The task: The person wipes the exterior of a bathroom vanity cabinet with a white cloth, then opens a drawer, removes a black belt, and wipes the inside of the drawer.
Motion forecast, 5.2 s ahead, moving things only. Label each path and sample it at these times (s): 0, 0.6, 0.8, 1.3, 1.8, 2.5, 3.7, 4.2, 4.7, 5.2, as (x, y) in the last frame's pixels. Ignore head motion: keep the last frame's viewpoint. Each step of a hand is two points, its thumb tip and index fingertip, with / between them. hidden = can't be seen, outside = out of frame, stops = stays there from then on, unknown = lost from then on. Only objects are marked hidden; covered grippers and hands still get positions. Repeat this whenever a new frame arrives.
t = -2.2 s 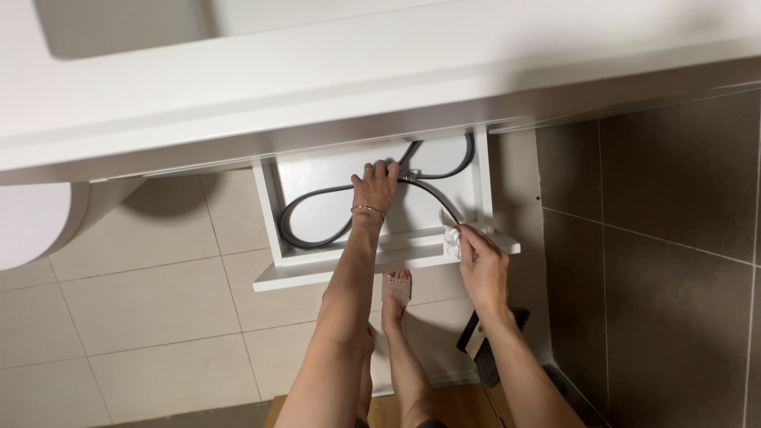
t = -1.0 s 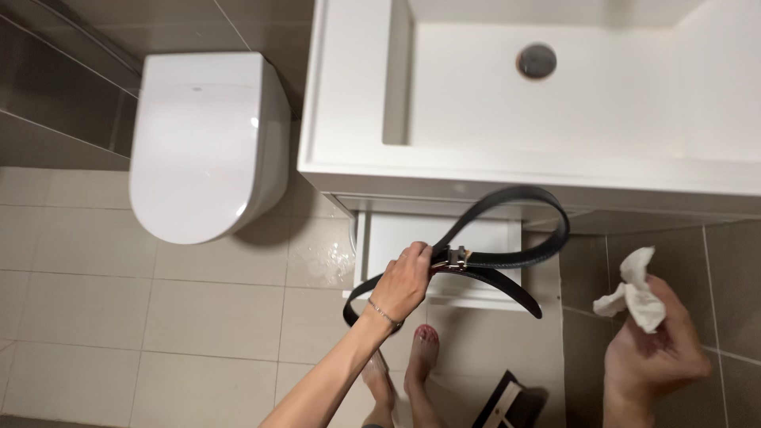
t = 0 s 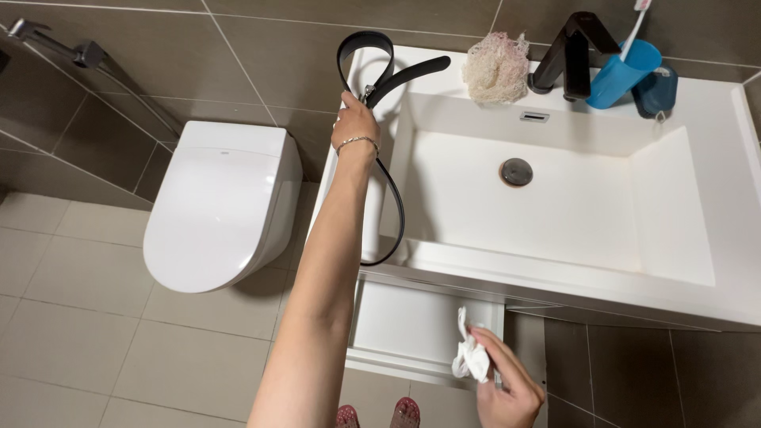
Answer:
black leather belt: (370, 105) (378, 98) (384, 99) (383, 98) (383, 98) (383, 98) hidden hidden hidden hidden
white cleaning cloth: (470, 354) (472, 339) (471, 335) (474, 328) (476, 326) (425, 299) (393, 266) (377, 255) (380, 254) (381, 282)
left hand: (367, 115)/(349, 105) (364, 109)/(354, 100) (379, 109)/(360, 101) (387, 99)/(340, 89) (374, 223)/(374, 215) (373, 313)/(371, 290) (370, 292)/(365, 270) (362, 304)/(364, 289) (353, 307)/(360, 280) (357, 311)/(359, 280)
right hand: (478, 352)/(480, 331) (481, 344)/(480, 320) (481, 340)/(478, 317) (484, 328)/(483, 306) (490, 331)/(487, 311) (430, 300)/(432, 293) (399, 276)/(387, 270) (389, 260)/(376, 255) (390, 264)/(378, 255) (394, 290)/(376, 281)

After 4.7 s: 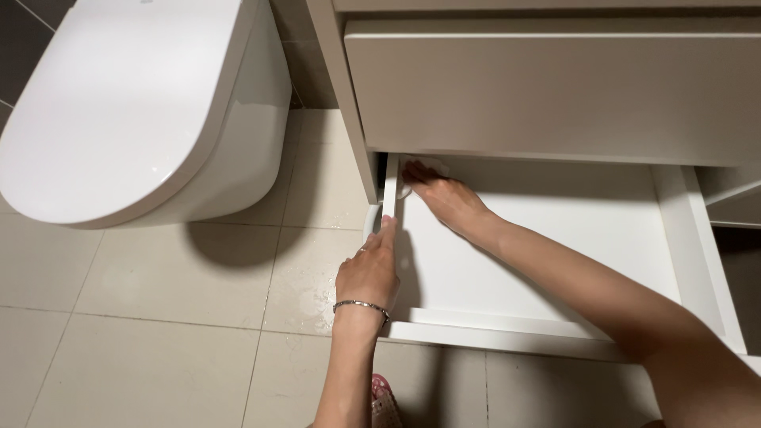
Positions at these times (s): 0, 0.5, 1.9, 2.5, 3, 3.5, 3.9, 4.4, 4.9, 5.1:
white cleaning cloth: (414, 177) (419, 225) (434, 239) (442, 182) (451, 186) (458, 248) (464, 298) (477, 258) (486, 199) (489, 189)
left hand: (373, 264)/(384, 210) (381, 274)/(381, 214) (380, 274)/(385, 218) (379, 274)/(386, 219) (379, 272)/(388, 215) (385, 268)/(390, 216) (396, 268)/(392, 218) (401, 270)/(397, 221) stops
right hand: (432, 193)/(409, 180) (444, 238)/(410, 223) (450, 250)/(430, 255) (452, 185)/(438, 175) (469, 196)/(448, 184) (483, 257)/(446, 251) (493, 311)/(473, 320) (497, 267)/(483, 275) (506, 213)/(481, 210) (503, 196)/(487, 189)

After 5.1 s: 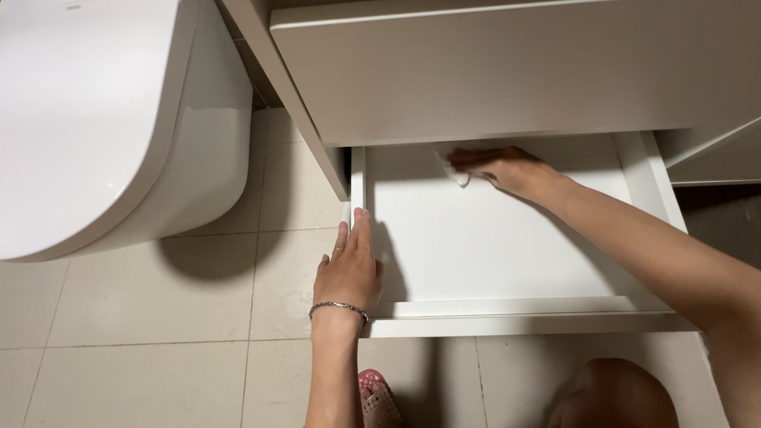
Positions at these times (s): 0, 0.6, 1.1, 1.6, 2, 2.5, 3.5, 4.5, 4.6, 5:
white cleaning cloth: (455, 166) (460, 165) (480, 252) (484, 267) (481, 213) (488, 152) (498, 212) (513, 255) (514, 240) (526, 167)
left hand: (372, 261)/(361, 213) (418, 238)/(409, 191) (440, 243)/(418, 194) (454, 242)/(414, 200) (453, 243)/(418, 199) (453, 241)/(419, 197) (449, 239)/(416, 196) (449, 241)/(416, 198) stops
right hand: (470, 172)/(454, 167) (485, 178)/(460, 168) (508, 263)/(471, 267) (506, 273)/(486, 282) (503, 222)/(482, 227) (498, 153)/(485, 146) (524, 227)/(499, 222) (528, 263)/(510, 268) (527, 253)/(511, 253) (537, 185)/(523, 179)

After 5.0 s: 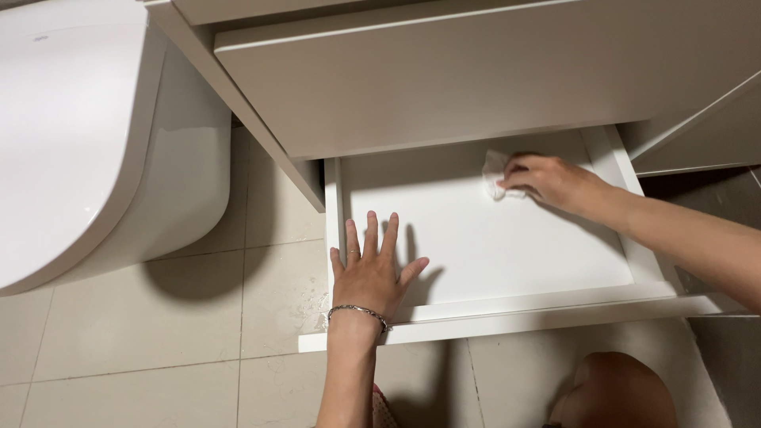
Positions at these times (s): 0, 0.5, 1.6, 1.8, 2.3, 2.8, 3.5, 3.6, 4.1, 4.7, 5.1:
white cleaning cloth: (501, 175) (497, 155) (523, 282) (514, 283) (503, 239) (501, 167) (498, 150) (498, 152) (517, 193) (534, 271) (538, 268)
left hand: (429, 259)/(393, 216) (428, 261)/(392, 218) (455, 243)/(431, 200) (456, 245)/(432, 203) (458, 245)/(434, 201) (460, 249)/(436, 201) stops
right hand: (514, 192)/(499, 187) (519, 160)/(500, 158) (542, 290)/(528, 290) (539, 303)/(527, 302) (517, 249)/(505, 248) (516, 179)/(503, 177) (506, 140)/(495, 144) (508, 147)/(497, 147) (536, 209)/(523, 204) (564, 279)/(559, 281) (564, 275)/(557, 277)

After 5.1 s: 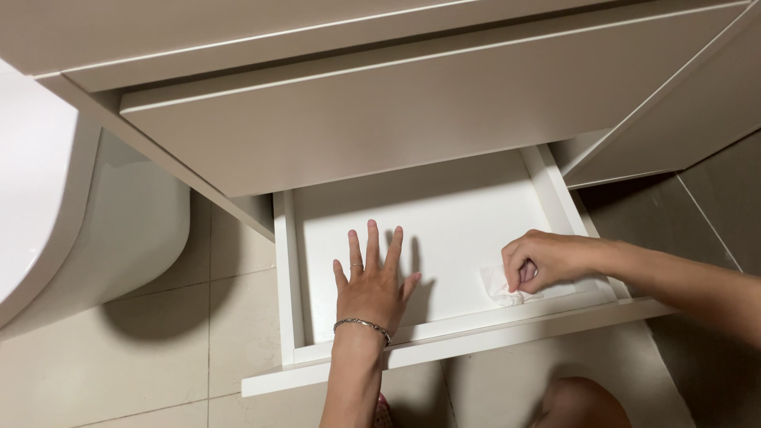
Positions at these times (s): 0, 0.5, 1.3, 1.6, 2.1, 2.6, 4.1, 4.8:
white cleaning cloth: (499, 285) (494, 199) (490, 163) (493, 165) (516, 188) (540, 245) (481, 178) (467, 169)
right hand: (524, 290)/(518, 293) (511, 208)/(502, 205) (528, 143)/(511, 126) (514, 168)/(500, 154) (542, 194)/(536, 189) (550, 243)/(552, 248) (492, 192)/(493, 183) (482, 170)/(479, 171)

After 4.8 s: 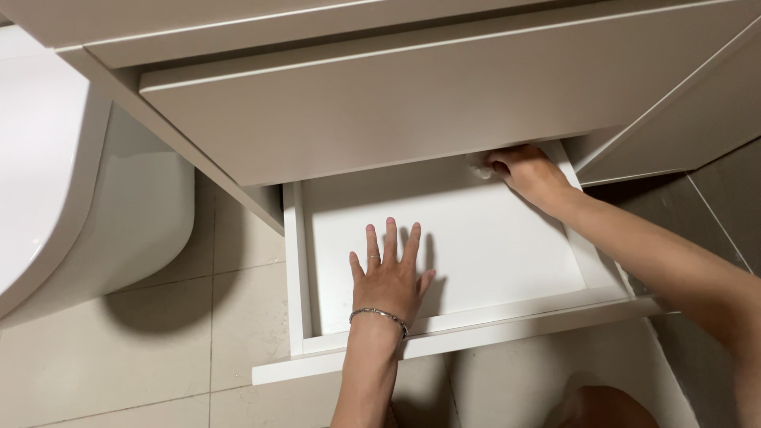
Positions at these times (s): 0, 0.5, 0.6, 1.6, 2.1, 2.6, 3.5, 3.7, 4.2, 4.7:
white cleaning cloth: (480, 165) (502, 213) (508, 227) (482, 196) (458, 168) (464, 183) (500, 294) (483, 260) (452, 184) (476, 192)
left hand: (432, 270)/(416, 225) (433, 267)/(416, 224) (433, 269)/(416, 224) (433, 270)/(417, 226) (434, 269)/(416, 225) (434, 271)/(416, 226) (415, 270)/(397, 231) (411, 276)/(393, 239) (414, 280)/(396, 247) (408, 281)/(390, 249)
right hand: (496, 166)/(493, 167) (519, 219)/(513, 214) (530, 233)/(523, 232) (499, 208)/(491, 204) (466, 169)/(465, 173) (480, 198)/(472, 190) (523, 303)/(511, 303) (506, 270)/(492, 269) (463, 196)/(459, 189) (484, 195)/(477, 191)

